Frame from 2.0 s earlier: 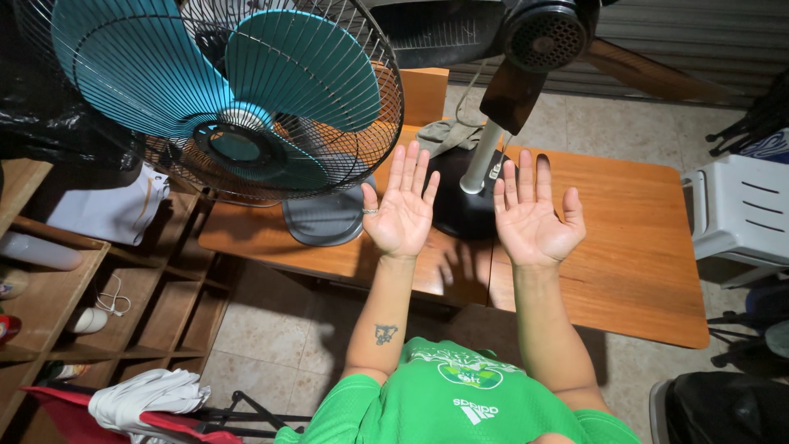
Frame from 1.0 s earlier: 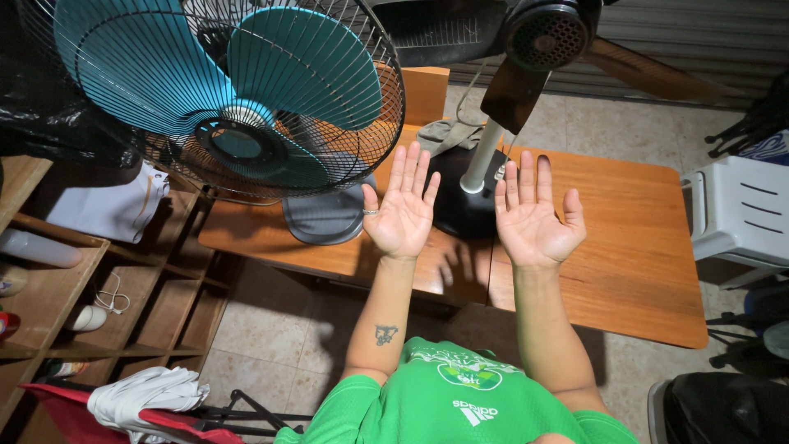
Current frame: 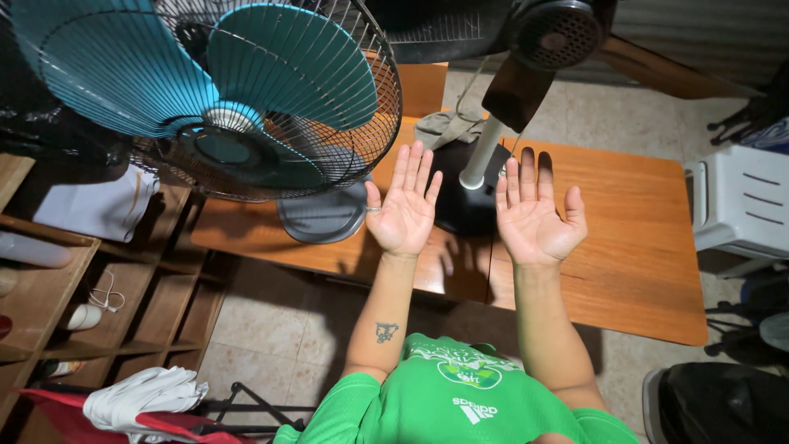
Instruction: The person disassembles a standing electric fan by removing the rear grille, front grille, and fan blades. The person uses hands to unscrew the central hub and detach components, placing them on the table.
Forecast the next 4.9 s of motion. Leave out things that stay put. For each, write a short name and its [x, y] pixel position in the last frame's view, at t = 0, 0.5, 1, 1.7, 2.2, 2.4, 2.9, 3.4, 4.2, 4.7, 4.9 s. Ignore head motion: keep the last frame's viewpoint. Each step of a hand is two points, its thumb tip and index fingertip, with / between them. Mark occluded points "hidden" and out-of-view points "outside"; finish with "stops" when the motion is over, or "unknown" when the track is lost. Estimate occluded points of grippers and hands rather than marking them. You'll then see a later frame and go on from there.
grey cleaning cloth: [445, 127] [445, 127] [453, 126] [456, 123] [444, 134] [419, 166] [459, 268] [476, 224] [536, 138] [554, 104] [566, 90]
black fan blade: [515, 92] [515, 92] [515, 92] [515, 92] [515, 92] [515, 92] [515, 92] [515, 92] [515, 92] [526, 99] [541, 98]
black fan blade: [441, 30] [441, 30] [441, 30] [441, 30] [441, 30] [441, 30] [441, 30] [441, 30] [441, 30] [399, 53] [406, 63]
right hand: [575, 186]/[544, 155] [561, 187]/[534, 162] [559, 209]/[543, 191] [557, 224]/[545, 212] [528, 217]/[522, 209] [495, 219]/[491, 206] [451, 233]/[446, 227] [493, 214]/[471, 206] [530, 124]/[539, 105] [530, 90]/[546, 85] [538, 85]/[548, 71]

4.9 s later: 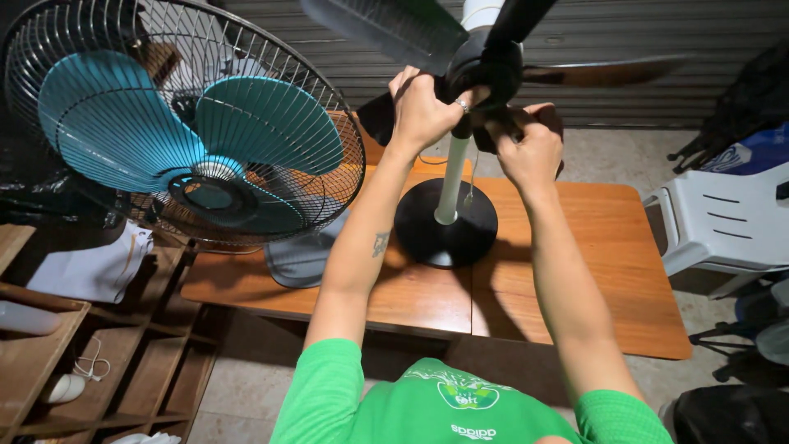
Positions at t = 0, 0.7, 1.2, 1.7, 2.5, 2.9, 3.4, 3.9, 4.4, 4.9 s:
grey cleaning cloth: [508, 128] [502, 126] [495, 132] [495, 145] [483, 230] [465, 248] stops
black fan blade: [493, 136] [492, 136] [486, 143] [482, 145] [500, 136] [496, 133] [495, 131] [500, 145] [517, 259] [541, 295]
black fan blade: [378, 117] [380, 119] [378, 118] [373, 116] [381, 114] [381, 117] [383, 120] [383, 119] [387, 113] [437, 142]
left hand: [478, 97]/[449, 80] [472, 94]/[451, 91] [479, 95]/[461, 80] [480, 94]/[458, 79] [475, 93]/[456, 87] [472, 97]/[457, 90] [471, 95]/[444, 103] [476, 88]/[452, 82] [485, 91]/[463, 85] [472, 97]/[468, 100]
right hand: [493, 125]/[499, 113] [504, 123]/[505, 118] [503, 126]/[503, 116] [493, 124]/[500, 119] [483, 204]/[491, 201] [507, 130]/[516, 110] [488, 106]/[492, 91] [487, 149]/[486, 142] [514, 213]/[516, 207] [524, 257]/[535, 247]

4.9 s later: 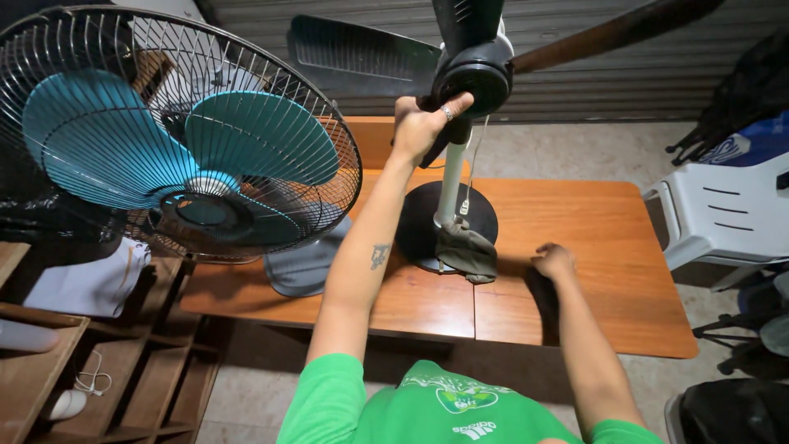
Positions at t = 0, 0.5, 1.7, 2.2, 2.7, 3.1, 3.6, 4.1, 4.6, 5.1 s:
black fan blade: [434, 146] [455, 150] [476, 145] [475, 150] [478, 152] [478, 153] [481, 153] [478, 155] [482, 156] [490, 156]
black and white stand fan: [457, 148] [459, 163] [451, 169] [448, 174] [448, 177] [450, 178] [450, 179] stops
left hand: [468, 100]/[464, 102] [465, 102]/[468, 102] [462, 105]/[452, 87] [464, 105]/[454, 87] [468, 107]/[455, 87] [470, 112]/[456, 92] [477, 119]/[475, 107] [486, 119]/[486, 112] stops
right hand: [525, 255]/[536, 245] [467, 131]/[474, 115] [466, 125]/[463, 112] [464, 121]/[464, 116] [474, 129]/[473, 124] [471, 123]/[472, 118] [471, 124]/[471, 125] [468, 120]/[470, 123] [467, 123]/[469, 125] [469, 125]/[474, 129]

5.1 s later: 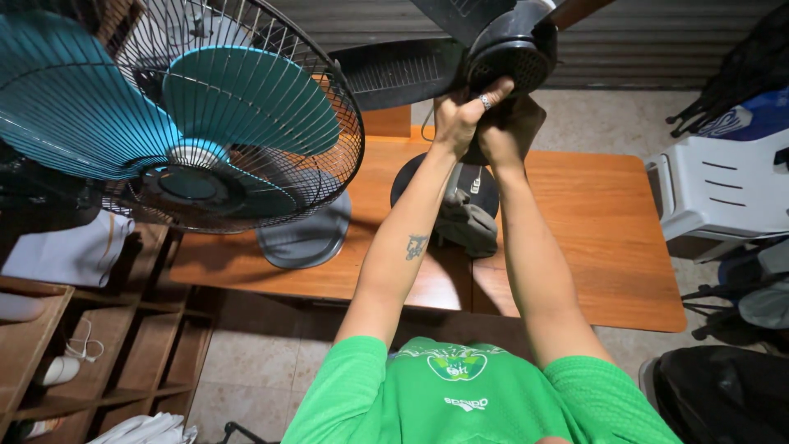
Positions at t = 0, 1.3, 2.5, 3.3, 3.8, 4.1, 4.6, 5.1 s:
black fan blade: [518, 123] [544, 290] stops
black fan blade: [579, 9] [579, 9] [550, 105] [539, 97] [514, 114] [500, 132] stops
black and white stand fan: [464, 155] [461, 127] [459, 144] [451, 141] [453, 139] stops
left hand: [504, 88]/[499, 74] [462, 81]/[468, 61] [521, 71]/outside [512, 65]/outside [512, 72]/outside [514, 75]/outside [511, 82]/outside [515, 82]/outside
right hand: [482, 91]/[487, 96] [547, 187]/[564, 175] [526, 119]/[530, 103] [492, 86]/[496, 83] [483, 102]/[484, 92] [485, 105]/[480, 90] [485, 89]/[477, 77] [484, 86]/[480, 75]

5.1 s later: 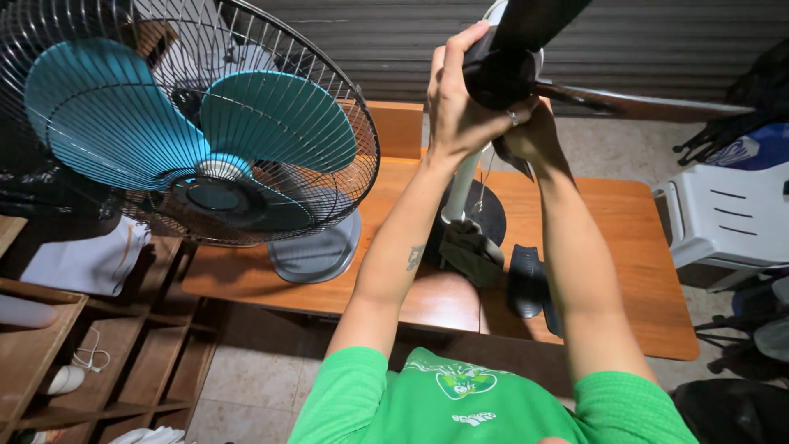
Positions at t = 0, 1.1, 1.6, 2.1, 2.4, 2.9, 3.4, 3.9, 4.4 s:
black fan blade: [515, 153] [535, 268] [528, 268] stops
black fan blade: [644, 105] [644, 105] [644, 105] [546, 139] [531, 127] [532, 133] [530, 134] [521, 143] [505, 155]
left hand: [524, 105]/[476, 27] [508, 105]/[455, 40] [501, 98]/[455, 21] [488, 111]/[483, 26] [483, 118]/[498, 37] [474, 108]/[504, 41] [485, 108]/[502, 46] [495, 111]/[505, 51] [491, 116]/[501, 53]
right hand: [494, 108]/[489, 97] [531, 222]/[529, 209] [555, 210]/[576, 197] [541, 147]/[551, 120] [492, 118]/[497, 103] [489, 117]/[495, 113] [497, 123]/[494, 119] [493, 125]/[490, 118] [497, 120]/[491, 109]

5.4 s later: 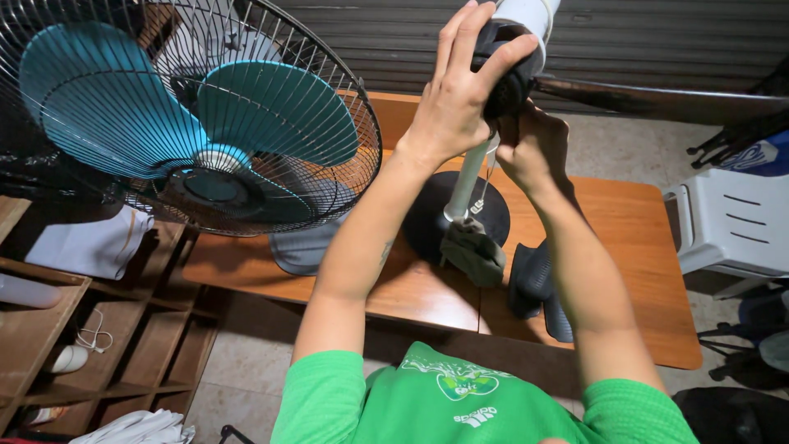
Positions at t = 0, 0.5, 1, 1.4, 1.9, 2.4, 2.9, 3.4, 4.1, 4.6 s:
black fan blade: [524, 136] [529, 140] [521, 151] [525, 161] [529, 251] [538, 271] stops
black fan blade: [660, 101] [660, 101] [660, 101] [660, 101] [660, 101] [660, 101] [660, 101] [543, 123] [531, 112] [520, 118]
black and white stand fan: [476, 150] [476, 154] [478, 155] [473, 160] [462, 158] [470, 155] stops
left hand: [508, 99]/[531, 43] [515, 102]/[531, 44] [516, 106]/[536, 49] [516, 100]/[530, 45] [488, 102]/[518, 44] [484, 98]/[512, 38] [484, 104]/[522, 51] [506, 114]/[518, 29] [502, 97]/[520, 36] [513, 97]/[516, 38]
right hand: [504, 117]/[502, 113] [504, 124]/[510, 122] [508, 122]/[509, 118] [513, 122]/[513, 113] [533, 205]/[538, 202] [553, 236]/[563, 230] [588, 182]/[586, 168] [542, 119]/[541, 106] [519, 111]/[525, 110] [516, 113]/[513, 109]

